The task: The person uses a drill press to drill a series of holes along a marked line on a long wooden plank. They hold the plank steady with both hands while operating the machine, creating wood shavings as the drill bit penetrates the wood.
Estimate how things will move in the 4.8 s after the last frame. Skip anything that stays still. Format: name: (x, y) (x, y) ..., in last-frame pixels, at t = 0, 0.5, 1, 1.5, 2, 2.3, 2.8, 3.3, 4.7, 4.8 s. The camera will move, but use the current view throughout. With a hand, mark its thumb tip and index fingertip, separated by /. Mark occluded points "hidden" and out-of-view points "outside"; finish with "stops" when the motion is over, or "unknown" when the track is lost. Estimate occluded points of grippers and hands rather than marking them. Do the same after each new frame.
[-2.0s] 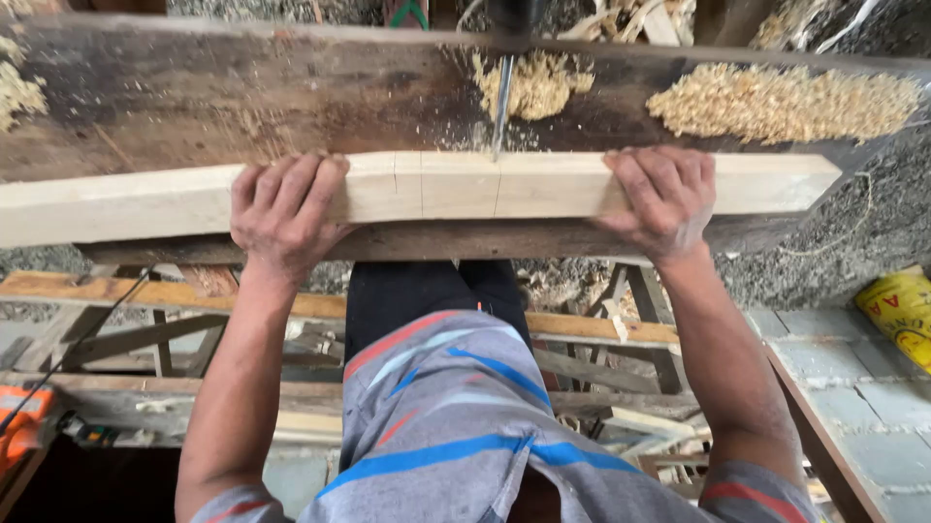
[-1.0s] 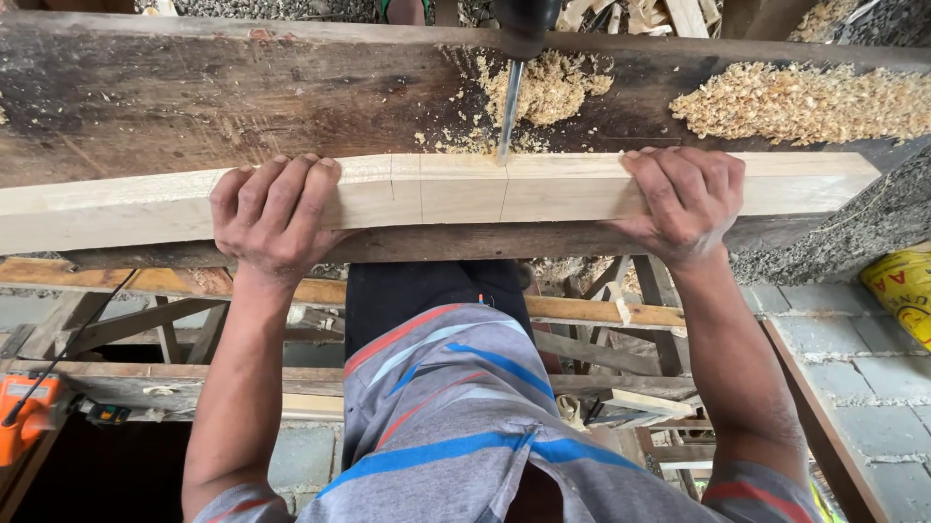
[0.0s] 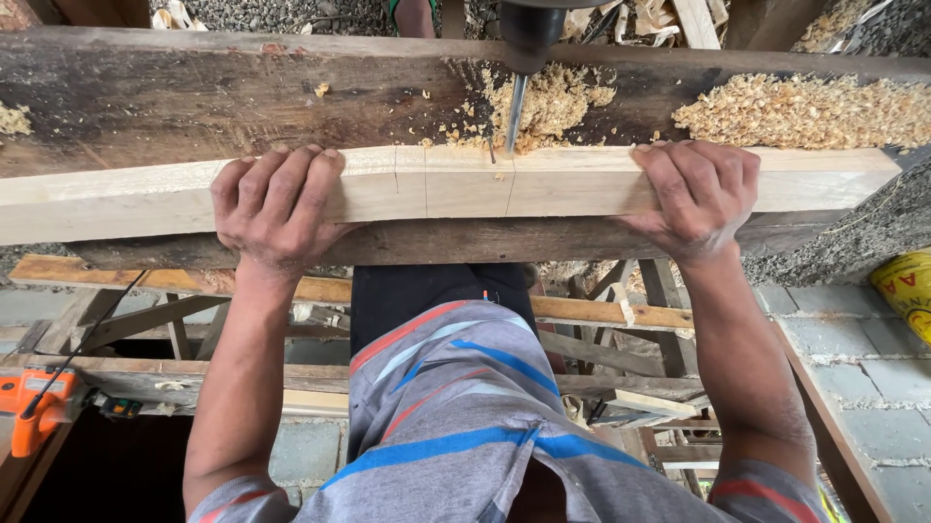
long pale wooden plank: (426, 182) (424, 174) (424, 185) (435, 229) (488, 233) (493, 227) (497, 218) stops
left hand: (329, 168)/(333, 159) (320, 150)/(327, 150) (375, 211)/(325, 160) (397, 261)/(353, 211) (430, 263)/(405, 217) (439, 260)/(411, 210) (426, 234)/(414, 201) (417, 210)/(416, 200) stops
right hand: (614, 221)/(644, 151) (620, 215)/(647, 144) (609, 211)/(646, 150) (598, 252)/(628, 198) (636, 212)/(635, 202) (614, 251)/(642, 189) (617, 244)/(648, 183) (617, 250)/(648, 185) (625, 240)/(653, 175) (627, 243)/(655, 176)

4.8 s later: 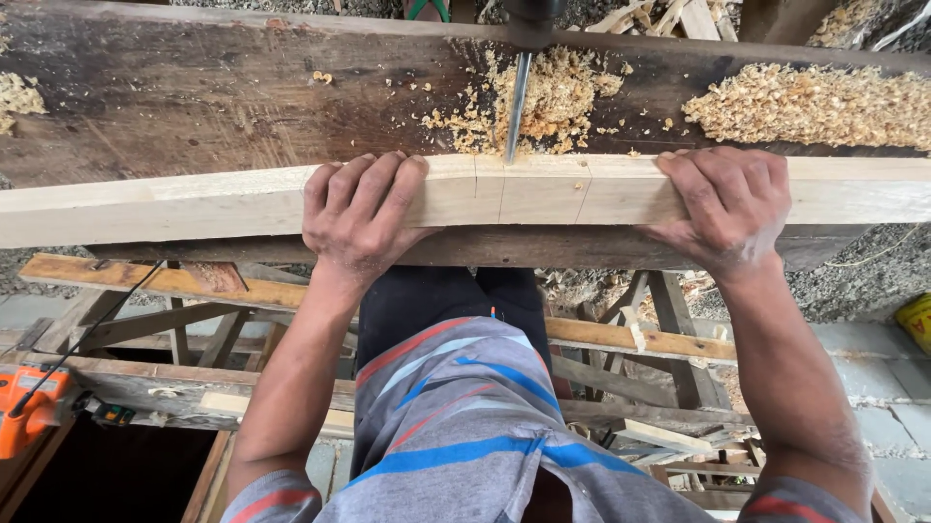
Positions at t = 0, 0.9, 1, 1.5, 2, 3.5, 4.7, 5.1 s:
long pale wooden plank: (502, 189) (501, 180) (500, 180) (501, 174) (503, 167) (503, 181) (490, 177) (489, 170)
left hand: (413, 180)/(416, 165) (405, 164)/(411, 157) (406, 162)/(412, 157) (402, 161)/(411, 149) (416, 160)/(412, 142) (423, 166)/(416, 154) (400, 153)/(406, 150) (395, 141)/(402, 141)
right hand: (638, 228)/(668, 158) (637, 217)/(670, 148) (636, 208)/(671, 147) (640, 210)/(672, 145) (639, 207)/(675, 139) (629, 224)/(666, 155) (655, 179)/(653, 151) (635, 197)/(656, 145)

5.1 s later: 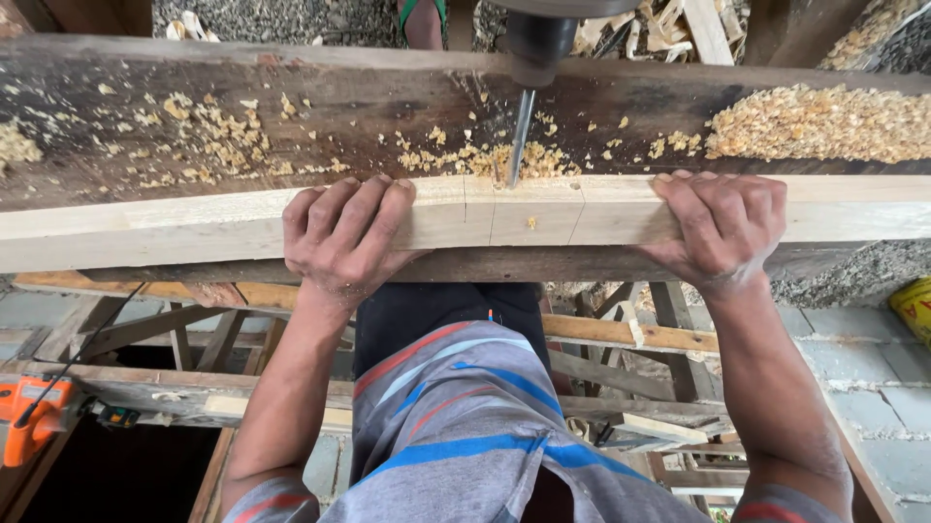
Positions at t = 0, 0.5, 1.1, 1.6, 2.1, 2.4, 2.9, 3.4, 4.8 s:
left hand: (397, 190)/(404, 189) (404, 187)/(405, 178) (402, 182)/(404, 164) (425, 223)/(404, 194) (432, 242)/(408, 211) (441, 244)/(413, 200) (408, 195)/(417, 196) (408, 196)/(417, 190) (416, 186)/(427, 187)
right hand: (641, 236)/(662, 181) (637, 241)/(668, 176) (643, 233)/(670, 167) (626, 255)/(664, 180) (627, 258)/(662, 191) (635, 254)/(668, 185) (640, 253)/(673, 180) (637, 249)/(676, 176) (653, 239)/(684, 187)

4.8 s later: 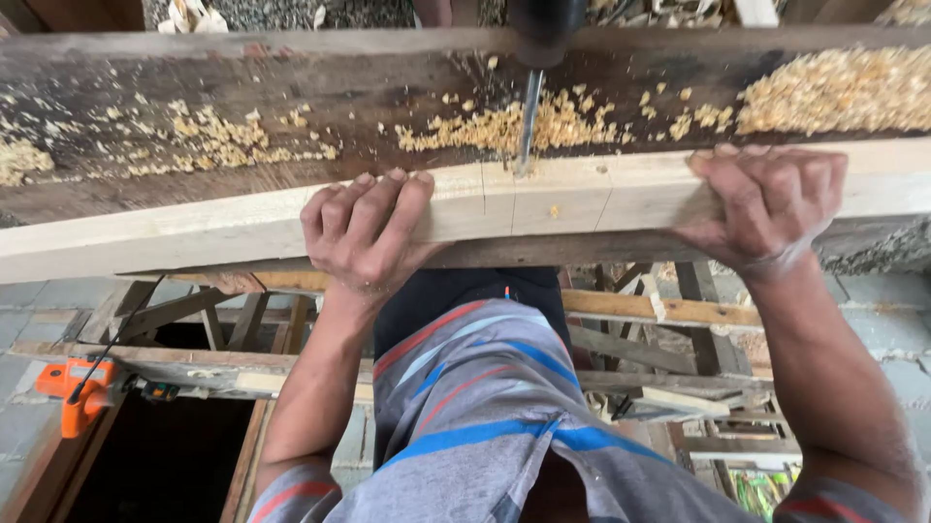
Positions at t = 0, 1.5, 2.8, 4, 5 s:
long pale wooden plank: (514, 199) (515, 184) (488, 224) (488, 206) (488, 192)
left hand: (413, 179)/(425, 180) (429, 173)/(418, 155) (420, 242)/(397, 216) (397, 205)/(398, 191) (390, 182)/(387, 177)
right hand: (673, 222)/(710, 163) (675, 223)/(716, 144) (641, 241)/(665, 186) (634, 236)/(668, 168) (645, 229)/(680, 157)

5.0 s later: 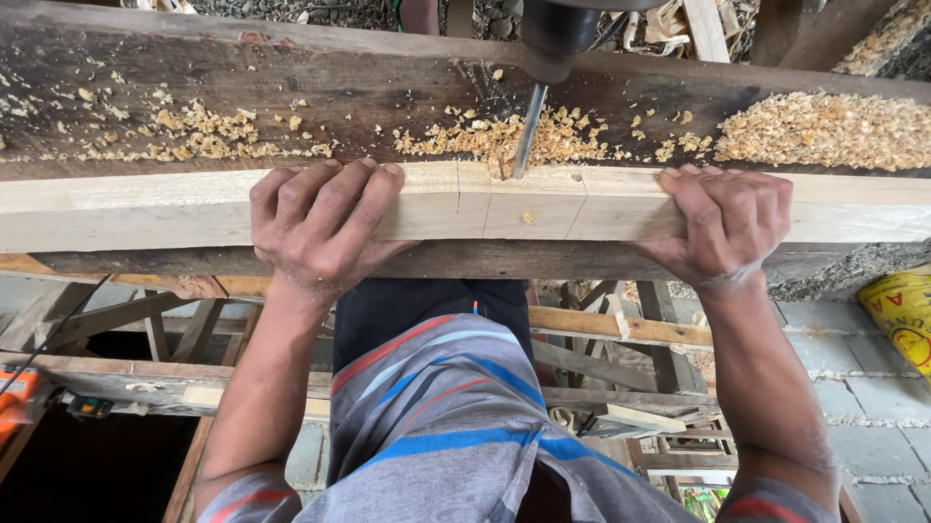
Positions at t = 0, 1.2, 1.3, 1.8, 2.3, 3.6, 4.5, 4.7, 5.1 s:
long pale wooden plank: (489, 200) (492, 222) (491, 225) (491, 202) (493, 208) (512, 201) (504, 196) (504, 206) (499, 197)
left hand: (393, 182)/(389, 178) (409, 223)/(405, 197) (398, 208)/(408, 200) (391, 191)/(400, 178) (396, 192)/(399, 182) (415, 174)/(420, 172) (429, 189)/(406, 161) (415, 183)/(409, 168) (445, 203)/(409, 167)
right hand: (637, 245)/(670, 178) (617, 269)/(655, 208) (615, 274)/(656, 211) (635, 247)/(677, 176) (631, 248)/(676, 185) (652, 244)/(692, 174) (656, 235)/(691, 170) (646, 247)/(681, 179) (653, 227)/(687, 172)

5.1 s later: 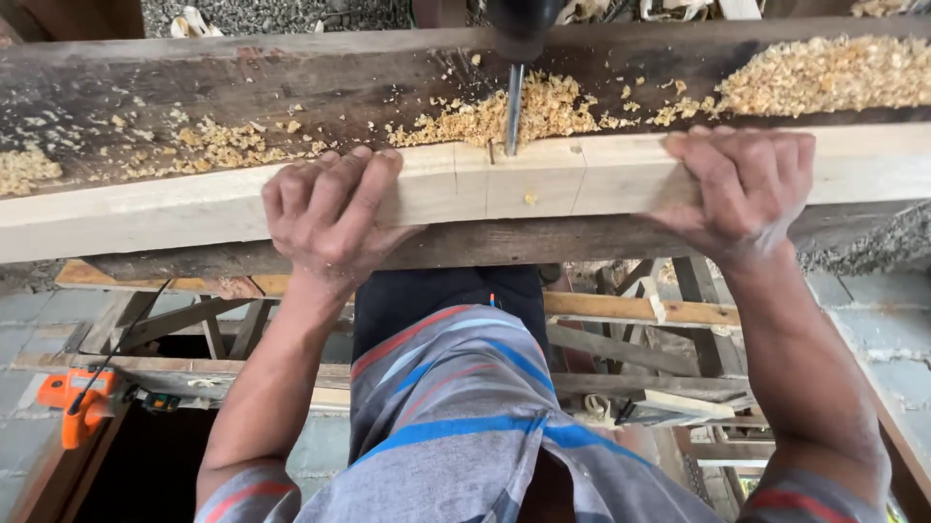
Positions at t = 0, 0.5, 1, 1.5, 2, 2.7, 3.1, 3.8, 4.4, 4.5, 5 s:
long pale wooden plank: (486, 180) (499, 178) (474, 198) (464, 212) (456, 213) (463, 251) (456, 240) (416, 201) (414, 190) stops
left hand: (430, 189)/(393, 158) (445, 192)/(410, 154) (319, 207)/(325, 181) (384, 274)/(330, 196) (344, 272)/(304, 203) (491, 297)/(450, 237) (475, 261)/(497, 234) (313, 184)/(324, 184) (308, 169)/(319, 169) (313, 181)/(312, 166) (300, 171)/(308, 165)
right hand: (647, 198)/(680, 139) (696, 164)/(696, 142) (645, 211)/(693, 127) (659, 225)/(687, 138) (628, 232)/(668, 142) (636, 255)/(681, 209) (634, 278)/(670, 208) (631, 228)/(666, 156) (626, 218)/(673, 147) (642, 217)/(681, 145) (640, 214)/(685, 131)

